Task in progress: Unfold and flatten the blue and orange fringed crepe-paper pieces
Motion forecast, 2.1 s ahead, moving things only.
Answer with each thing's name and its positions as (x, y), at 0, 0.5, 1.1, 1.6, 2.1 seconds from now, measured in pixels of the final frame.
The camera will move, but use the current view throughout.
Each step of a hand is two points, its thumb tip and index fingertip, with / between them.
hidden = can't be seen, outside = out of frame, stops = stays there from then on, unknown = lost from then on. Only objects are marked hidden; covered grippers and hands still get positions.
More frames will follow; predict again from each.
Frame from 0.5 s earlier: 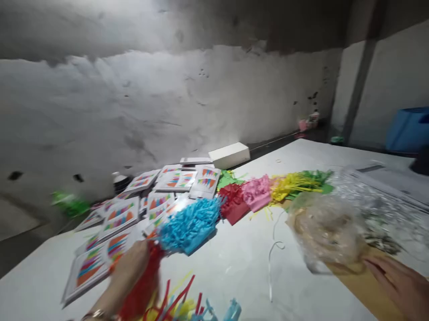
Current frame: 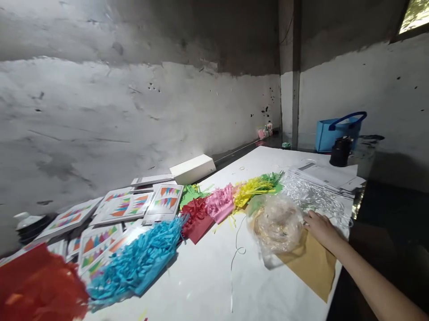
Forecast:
right hand: (303, 221)/(304, 220) (308, 238)/(301, 243) outside outside outside

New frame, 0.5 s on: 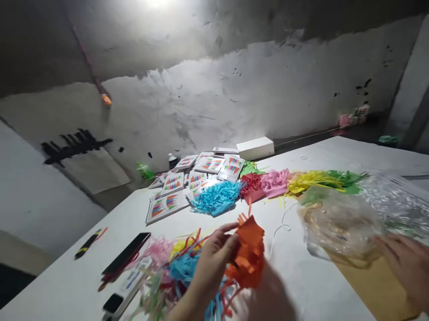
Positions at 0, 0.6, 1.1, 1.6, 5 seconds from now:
stack of orange fringed crepe paper: (248, 250) (293, 300) (286, 298) (287, 300) (255, 263)
left hand: (242, 233)/(241, 226) (287, 290)/(281, 271) (280, 282)/(289, 285) (284, 289)/(289, 291) (228, 251)/(235, 252)
right hand: (379, 247)/(363, 248) (291, 290)/(296, 299) (298, 295)/(285, 291) (287, 293)/(295, 302) (260, 238)/(263, 240)

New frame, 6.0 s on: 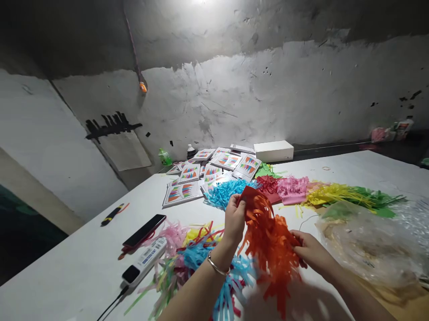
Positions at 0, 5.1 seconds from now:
stack of orange fringed crepe paper: (260, 223) (195, 200)
orange fringed crepe-paper piece: (285, 256) outside
left hand: (246, 195)/(244, 198) (332, 296)/(328, 305)

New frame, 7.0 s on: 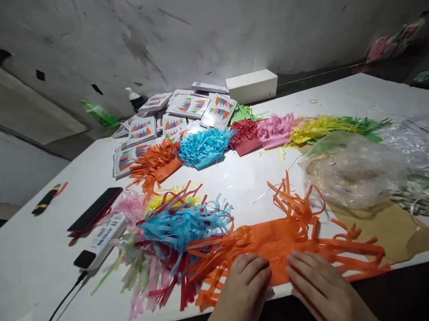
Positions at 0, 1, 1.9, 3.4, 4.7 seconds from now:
orange fringed crepe-paper piece: (275, 248) (274, 247) (276, 241) (266, 250) (268, 253)
left hand: (270, 281)/(275, 273) (265, 270)/(272, 272) (252, 227)/(255, 234) (252, 243)/(252, 244) (263, 252)/(266, 256)

